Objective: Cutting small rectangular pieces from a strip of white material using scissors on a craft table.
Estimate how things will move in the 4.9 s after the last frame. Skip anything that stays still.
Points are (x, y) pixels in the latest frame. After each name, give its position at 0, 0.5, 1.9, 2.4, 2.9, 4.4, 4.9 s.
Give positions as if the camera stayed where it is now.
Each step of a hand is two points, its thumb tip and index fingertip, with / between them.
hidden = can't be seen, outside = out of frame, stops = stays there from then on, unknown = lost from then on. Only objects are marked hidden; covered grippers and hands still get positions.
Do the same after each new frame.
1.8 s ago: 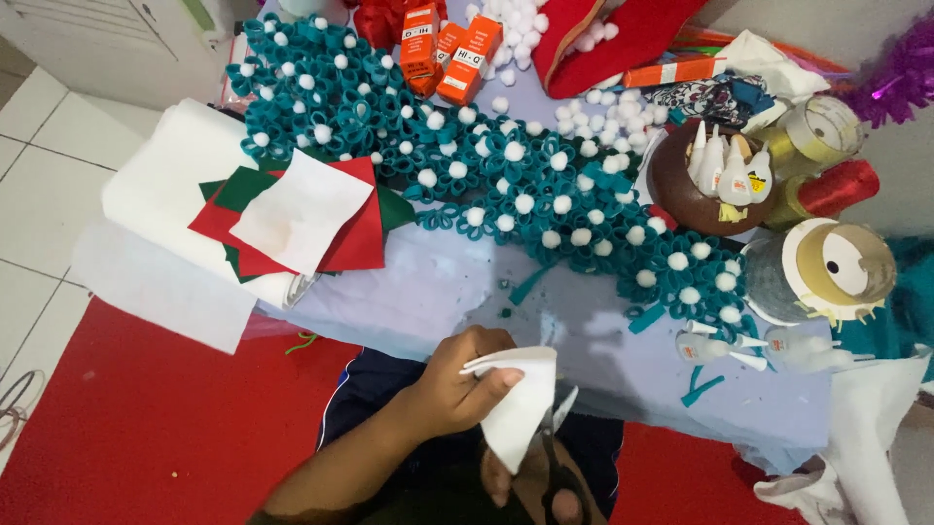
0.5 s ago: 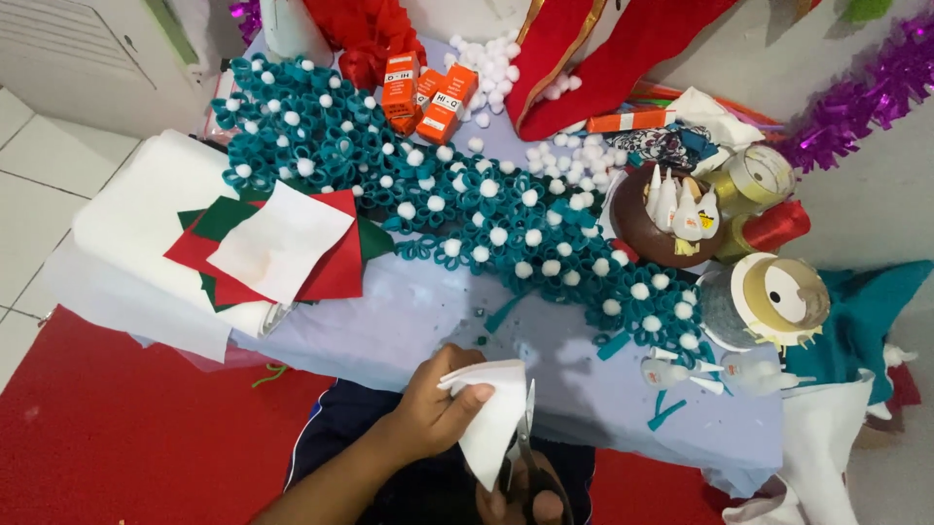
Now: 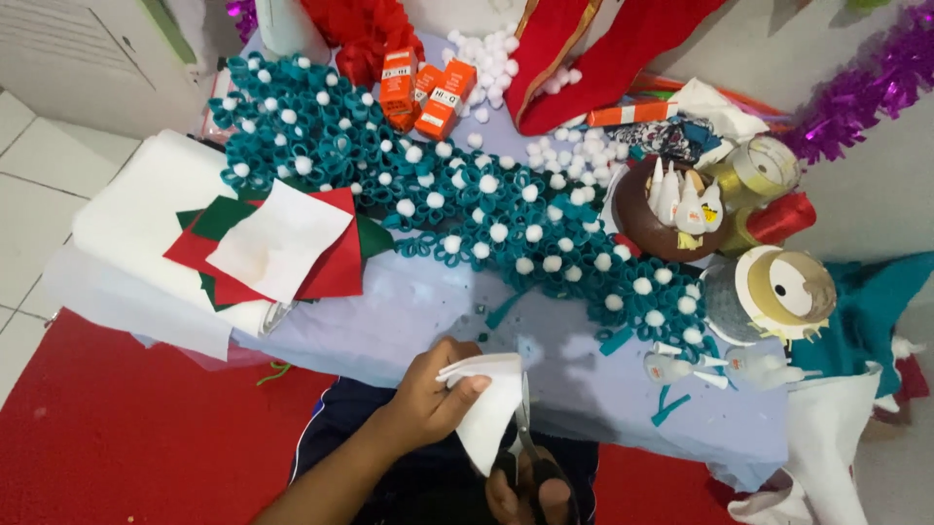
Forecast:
black-handled scissors: (527, 445) (524, 445) hidden hidden (512, 463) hidden (563, 348)
white felt rectangle: (490, 410) (488, 413) (486, 422) (471, 426) (460, 418) (429, 381) (459, 327)
left hand: (481, 378)/(464, 381) (480, 382)/(470, 380) (481, 396)/(478, 384) (467, 394)/(456, 388) (456, 387)/(454, 384) (422, 356)/(418, 354) (446, 316)/(444, 300)
right hand: (555, 487)/(512, 504) (581, 520)/(505, 494) unknown

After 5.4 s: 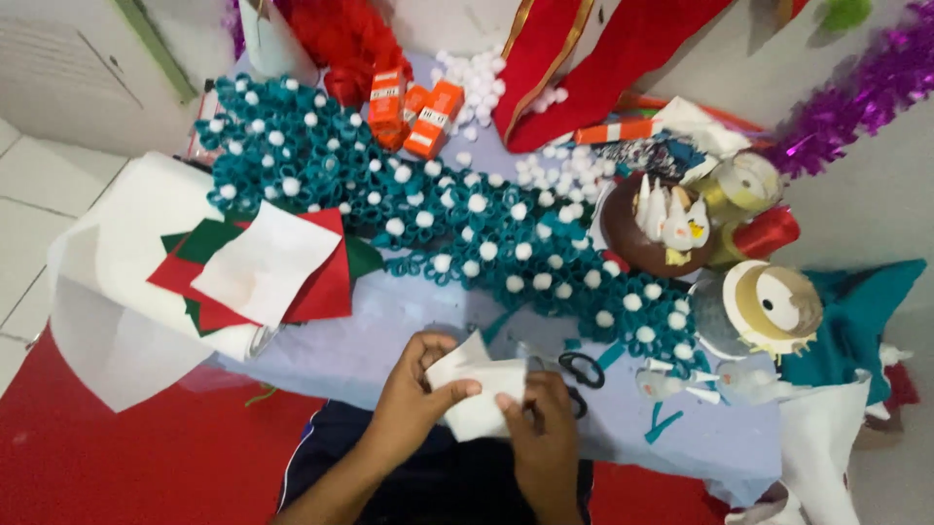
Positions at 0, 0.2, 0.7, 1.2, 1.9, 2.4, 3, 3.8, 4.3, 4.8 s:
black-handled scissors: (560, 376) (560, 376) (560, 376) (557, 376) (552, 384) (554, 407) (539, 476) (545, 465) (540, 468) (543, 459)
white felt rectangle: (487, 400) (550, 387) (499, 398) (463, 383) (466, 356) (459, 379) (468, 397) stops
white felt rectangle: (458, 362) (433, 358) (400, 311) stops
left hand: (474, 383)/(451, 356) (437, 349)/(419, 319) (481, 383)/(486, 349) (470, 340)/(484, 335) (465, 343)/(471, 333) (466, 364)/(495, 327) (480, 389)/(514, 348) stops
right hand: (507, 396)/(516, 395) (563, 383)/(557, 374) (515, 403)/(505, 396) (552, 386)/(564, 365) (553, 404)/(571, 386) (556, 420)/(546, 407) (521, 503)/(512, 471) (534, 486)/(525, 488) (538, 494)/(527, 491) (544, 495)/(537, 496)

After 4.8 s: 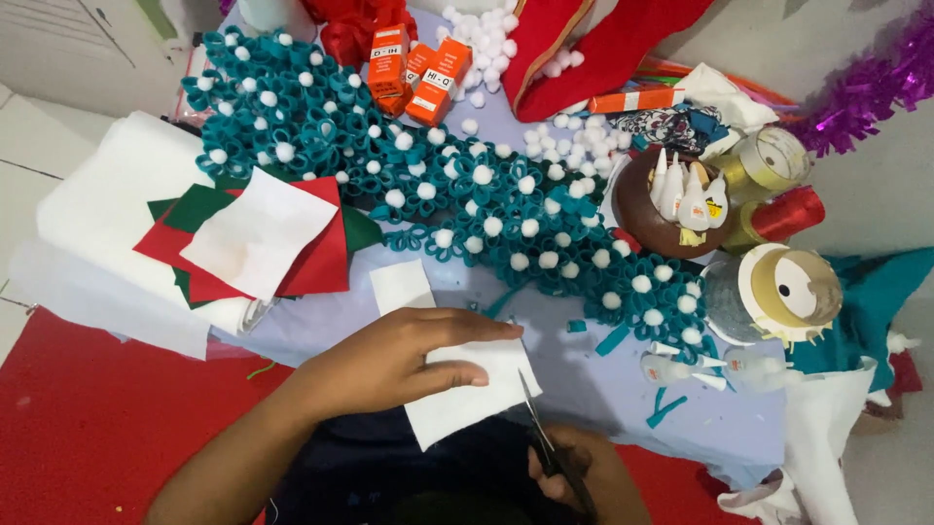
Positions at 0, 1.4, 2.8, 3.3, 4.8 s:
white felt rectangle: (473, 389) (467, 378) (468, 401) (467, 402) (481, 419)
left hand: (485, 380)/(519, 332) (479, 364)/(514, 316) (485, 388)/(525, 341) (482, 392)/(523, 340) (499, 408)/(539, 353)
right hand: (544, 479)/(537, 478) (530, 475)/(536, 479) (516, 489)/(521, 469) (522, 475)/(530, 477) (533, 458)/(517, 463)

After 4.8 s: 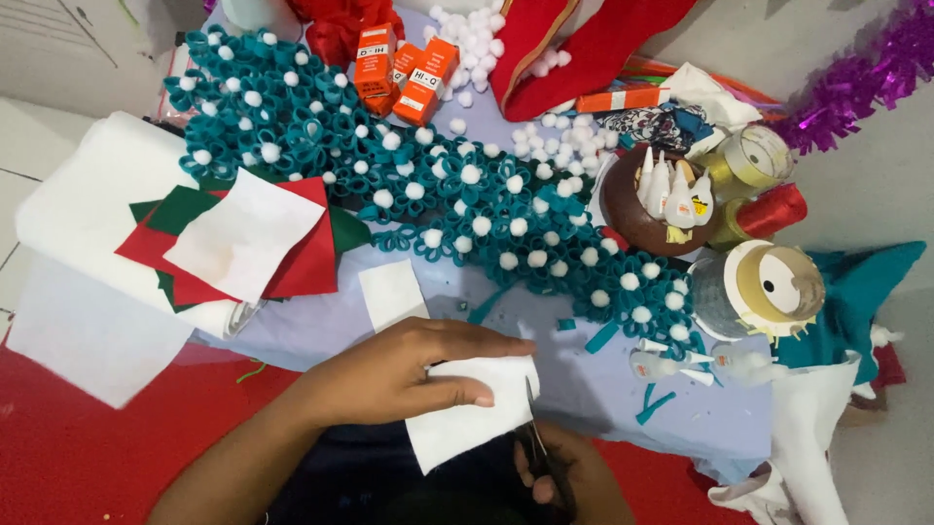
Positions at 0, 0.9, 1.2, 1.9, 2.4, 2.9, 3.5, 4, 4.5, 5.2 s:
black-handled scissors: (539, 446) (543, 441) (535, 434) (523, 403) (529, 403) (517, 417) (527, 419) (517, 417) (526, 400) (507, 406)
white felt rectangle: (471, 410) (461, 331) (447, 327) stops
left hand: (489, 399)/(529, 344) (486, 356)/(503, 327) (528, 426)/(516, 431) (514, 411)/(508, 413) (517, 406)/(500, 431) (501, 423)/(543, 369) (514, 424)/(500, 442) (490, 432)/(461, 443) (489, 433)/(440, 437) (463, 436)/(415, 435)
right hand: (526, 450)/(510, 456) (595, 493)/(468, 451) (544, 495)/(478, 478) (557, 421)/(534, 423) (569, 423)/(545, 418) (565, 430)/(542, 421) (583, 437)/(559, 427) (575, 427)/(551, 420) (590, 408)/(570, 400) (560, 425)/(548, 402)

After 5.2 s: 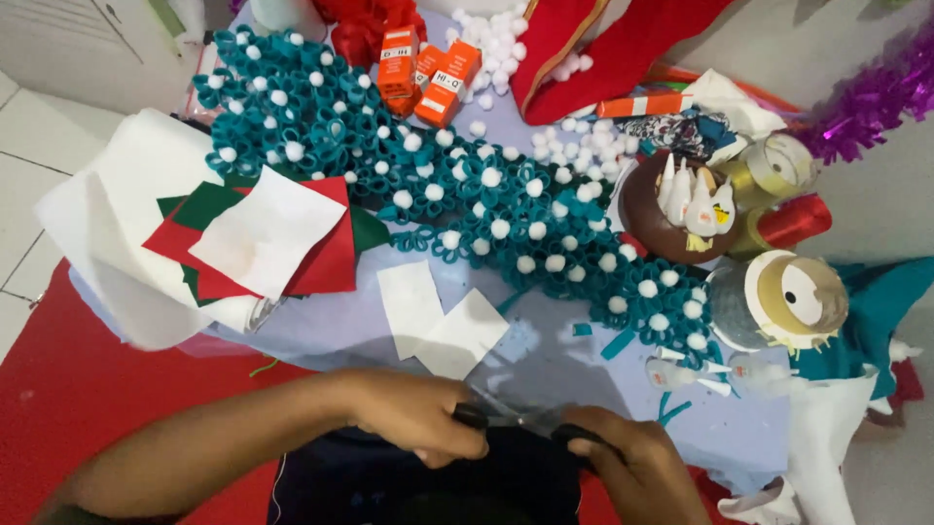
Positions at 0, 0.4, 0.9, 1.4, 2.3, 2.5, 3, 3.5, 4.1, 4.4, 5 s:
black-handled scissors: (522, 420) (538, 406) (522, 414) (556, 382) (532, 380) (522, 399) (538, 390) (529, 422) (558, 424) (545, 435) (542, 445)
white felt rectangle: (463, 335) (463, 335) (463, 335) (463, 335) (463, 335) (463, 335) (463, 335) (463, 335) (468, 340) (484, 345) (482, 342)
left hand: (479, 451)/(431, 449) (512, 425)/(468, 439) (480, 443)/(448, 448) (557, 387)/(527, 423) (495, 366)/(530, 354) (500, 396)/(530, 368) (518, 430)/(532, 378) (539, 501)/(517, 368) (459, 333)/(448, 302) (469, 327)/(463, 329) (483, 321)/(479, 309)
right hand: (574, 441)/(562, 417) (590, 399)/(572, 402) (558, 409)/(560, 446) (603, 392)/(557, 391) (579, 400)/(565, 403) (552, 406)/(536, 404) (531, 423)/(557, 398) (540, 438)/(539, 387) (525, 454)/(502, 409) (555, 444)/(503, 412) (559, 491)/(487, 423)

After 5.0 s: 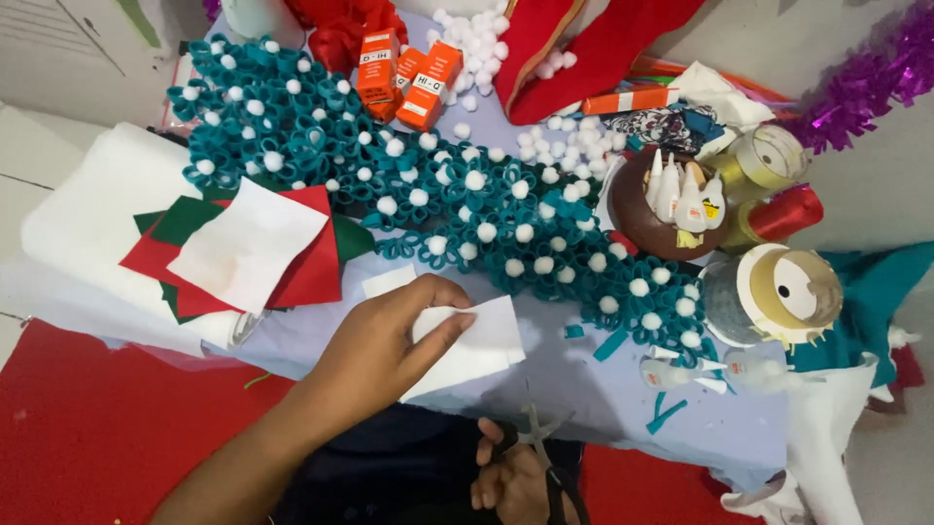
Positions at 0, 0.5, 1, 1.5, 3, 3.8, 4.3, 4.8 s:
black-handled scissors: (537, 443) (541, 455) (533, 457) (517, 458) (528, 436) (530, 437) (522, 458) (526, 451)
white felt rectangle: (464, 346) (461, 352) (458, 368) (468, 399) stops
left hand: (467, 323)/(463, 310) (469, 327)/(471, 313) (470, 337)/(473, 326) (481, 373)/(488, 356) (484, 360)/(489, 347) stops
right hand: (554, 490)/(482, 422) (565, 501)/(472, 445) (550, 472)/(472, 445) (511, 494)/(464, 443) (510, 461)/(506, 473) (521, 469)/(505, 474) (511, 483)/(480, 439) (513, 480)/(500, 482)

